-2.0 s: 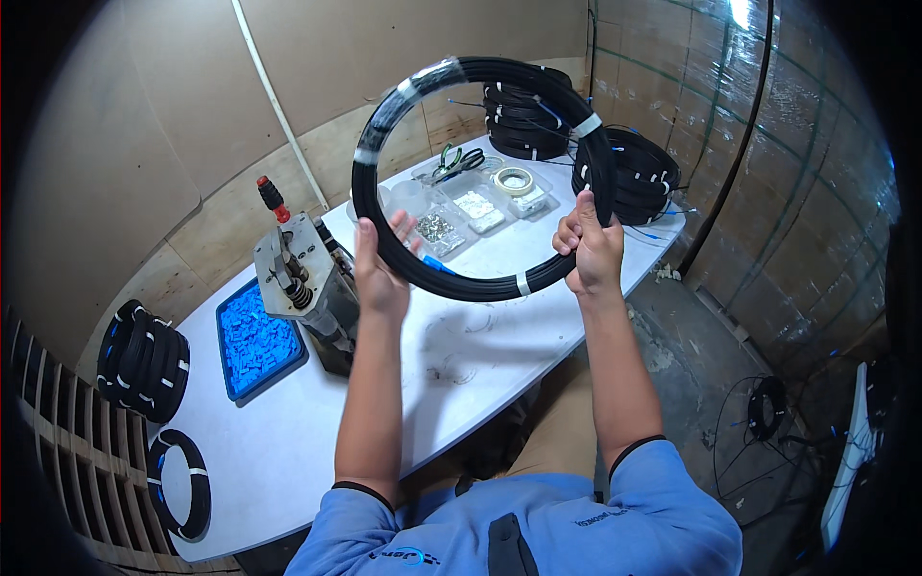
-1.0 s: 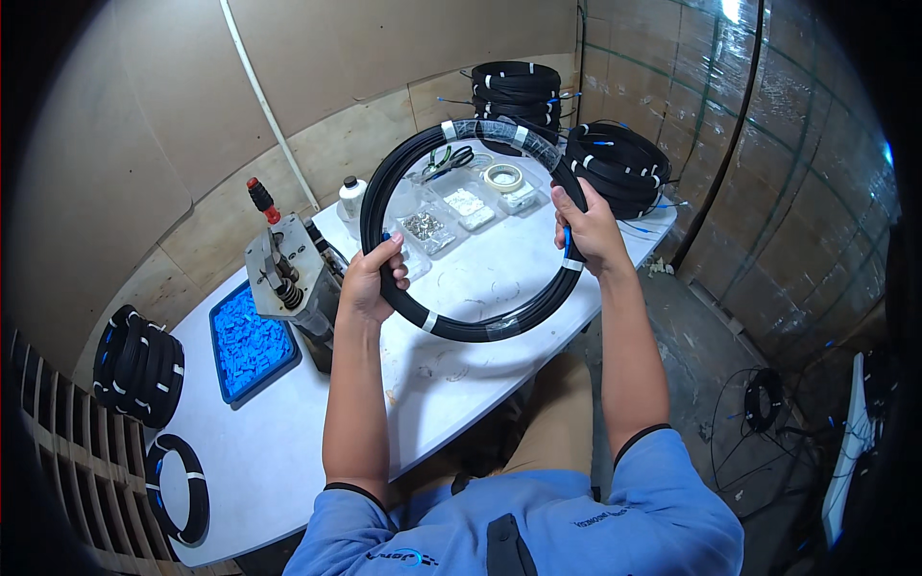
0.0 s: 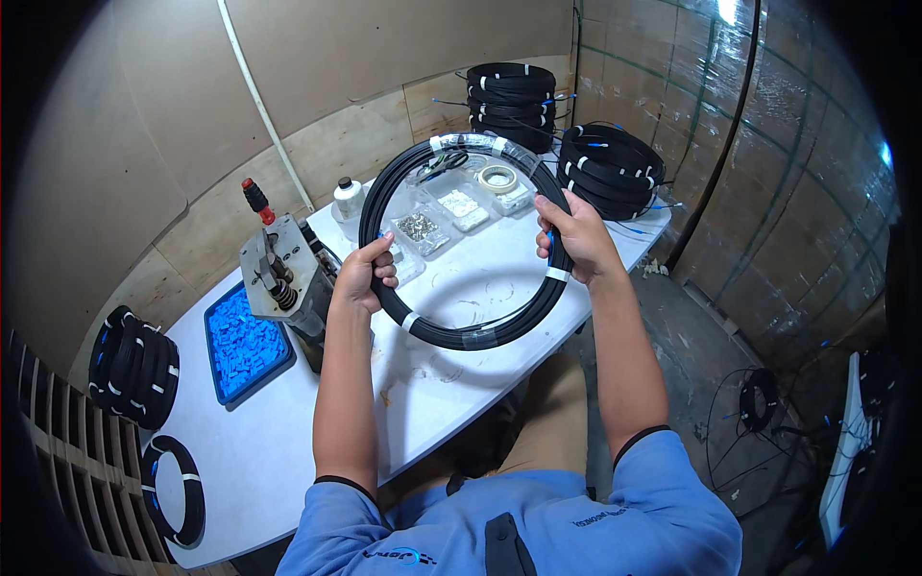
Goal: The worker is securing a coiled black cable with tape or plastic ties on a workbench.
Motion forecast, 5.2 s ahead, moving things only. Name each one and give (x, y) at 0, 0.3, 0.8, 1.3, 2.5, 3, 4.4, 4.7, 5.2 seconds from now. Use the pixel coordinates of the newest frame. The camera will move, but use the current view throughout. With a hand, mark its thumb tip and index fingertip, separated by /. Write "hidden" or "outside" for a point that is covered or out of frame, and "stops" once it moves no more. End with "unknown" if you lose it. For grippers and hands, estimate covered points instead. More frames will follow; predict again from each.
black cable coil with white tape and clear wrap: (467, 242) (466, 233) (464, 179) (447, 191) stops
left hand: (390, 234)/(379, 247) (394, 227)/(377, 246) (383, 263)/(405, 243) (368, 235)/(380, 263) (371, 226)/(374, 255) (379, 222)/(381, 253) (375, 227)/(379, 256) (378, 227)/(381, 253) (367, 220)/(369, 247)
right hand: (536, 198)/(541, 209) (538, 214)/(546, 213) (545, 214)/(555, 212) (537, 195)/(535, 189) (537, 201)/(540, 210) (545, 205)/(544, 213) (541, 198)/(545, 203) (543, 200)/(545, 204) (549, 186)/(543, 193)

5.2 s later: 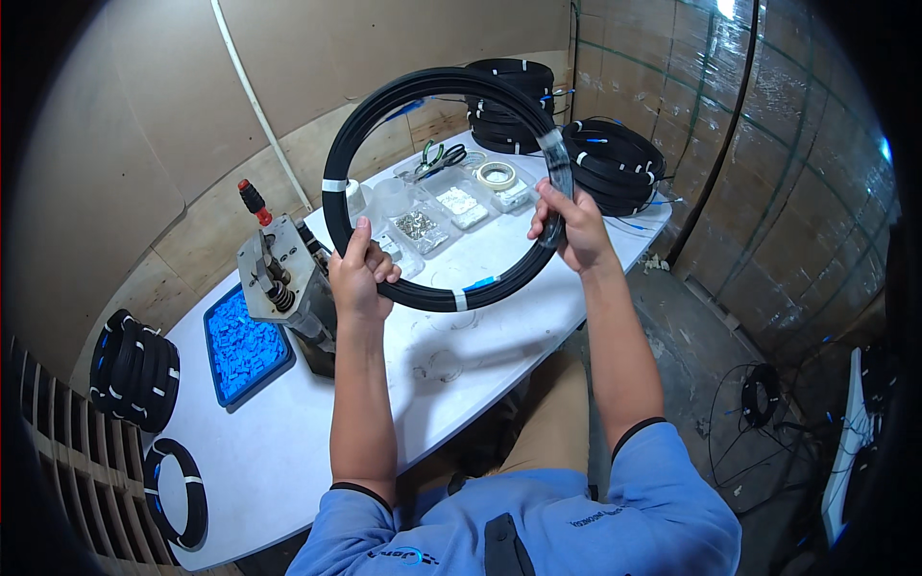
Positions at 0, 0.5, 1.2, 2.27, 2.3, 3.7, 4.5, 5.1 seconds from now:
black cable coil with white tape and clear wrap: (448, 189) (472, 181) (437, 170) (454, 201) (454, 201) (458, 220) (479, 232) (483, 264)
left hand: (362, 219)/(365, 246) (342, 193)/(339, 187) (373, 231)/(383, 260) (377, 230)/(377, 250) (377, 230)/(377, 250) (356, 227)/(358, 204) (381, 226)/(391, 256) (408, 235)/(401, 253)
right hand: (547, 182)/(541, 189) (565, 182)/(568, 197) (536, 186)/(528, 180) (534, 188)/(536, 185) (534, 188)/(536, 185) (563, 189)/(558, 174) (566, 178)/(552, 192) (543, 179)/(538, 204)

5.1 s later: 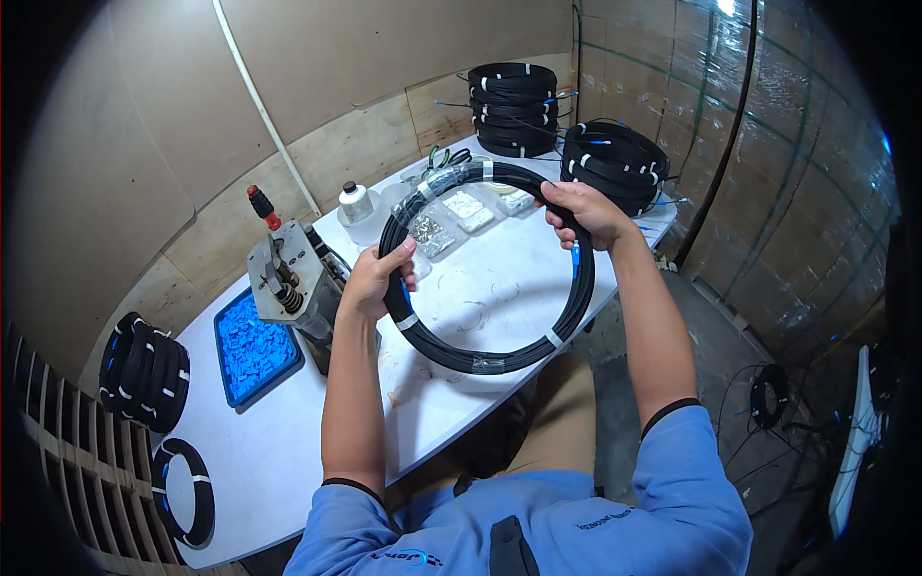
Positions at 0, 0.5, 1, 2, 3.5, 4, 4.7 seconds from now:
black cable coil with white tape and clear wrap: (487, 266) (466, 239) (470, 249) (474, 250) (483, 260) (478, 255) (485, 265)
left hand: (413, 239)/(406, 257) (378, 237)/(380, 257) (386, 240)/(396, 254) (359, 241)/(399, 248) (371, 240)/(409, 249) unknown
right hand: (544, 182)/(540, 207) (577, 204)/(552, 223) (569, 205)/(560, 222) (569, 197)/(561, 214) (567, 193)/(561, 213) (569, 196)/(546, 210) (562, 192)/(554, 215)

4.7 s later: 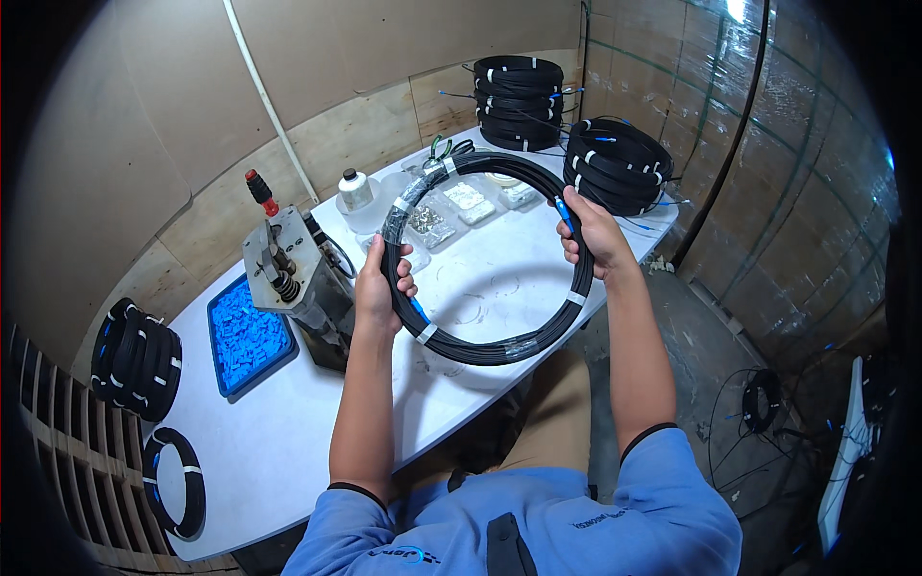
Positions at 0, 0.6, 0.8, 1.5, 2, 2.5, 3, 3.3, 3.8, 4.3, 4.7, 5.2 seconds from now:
black cable coil with white tape and clear wrap: (488, 258) (484, 254) (484, 254) (482, 254) (500, 277) (483, 234) (471, 227) (470, 231) (472, 237) stops
left hand: (374, 236)/(409, 249) (376, 227)/(408, 241) (374, 230)/(405, 243) (370, 233)/(403, 245) (470, 241)/(452, 216) (412, 221)/(401, 222) (394, 221)/(384, 234) (391, 224)/(383, 236) (395, 231)/(387, 243) (397, 234)/(388, 246) stops
right hand: (569, 187)/(559, 210) (571, 194)/(551, 209) (571, 190)/(554, 209) (559, 200)/(552, 210) (514, 239)/(502, 213) (551, 142)/(541, 159) (540, 194)/(544, 200) (536, 202)/(543, 202) (541, 198)/(543, 200) (539, 206)/(540, 203) stops

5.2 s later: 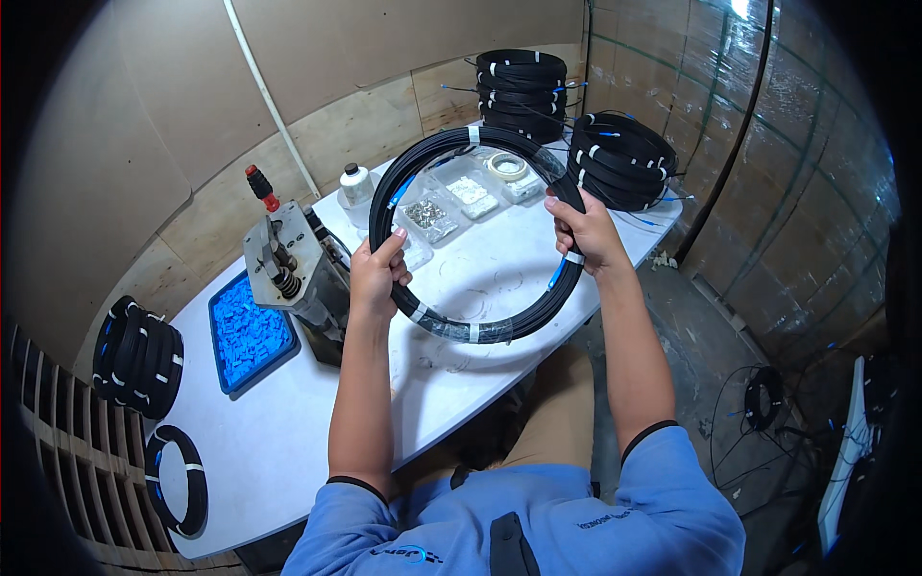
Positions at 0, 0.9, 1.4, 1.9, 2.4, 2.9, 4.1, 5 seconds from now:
left hand: (402, 230)/(395, 243) (359, 215)/(402, 226) (415, 231)/(407, 233) (387, 218)/(381, 233) unknown
right hand: (545, 203)/(549, 201) (562, 209)/(551, 185) (531, 183)/(517, 163) (548, 194)/(548, 198) (547, 206)/(548, 200) (547, 210)/(550, 201) (550, 206)/(557, 200) (554, 202)/(560, 193)

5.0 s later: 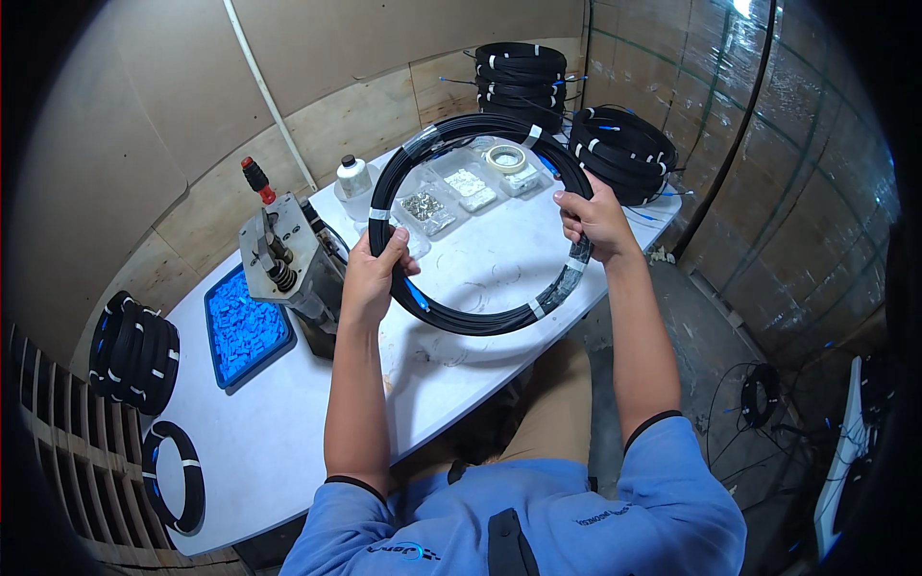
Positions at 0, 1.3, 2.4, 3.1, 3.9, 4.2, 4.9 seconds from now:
black cable coil with white tape and clear wrap: (481, 225) (472, 240) (471, 235) (471, 236) (495, 237) (499, 243) (465, 220)
left hand: (403, 227)/(399, 236) (397, 227)/(388, 235) (397, 221)/(389, 231) (400, 223)/(391, 232) (438, 221)/(416, 194) (435, 223)/(429, 222) (386, 209)/(381, 231)
right hand: (554, 194)/(560, 185) (567, 176)/(548, 172) (547, 183)/(544, 184) (551, 187)/(547, 191) (534, 168)/(528, 155) (509, 179)/(497, 156) (553, 223)/(547, 190)

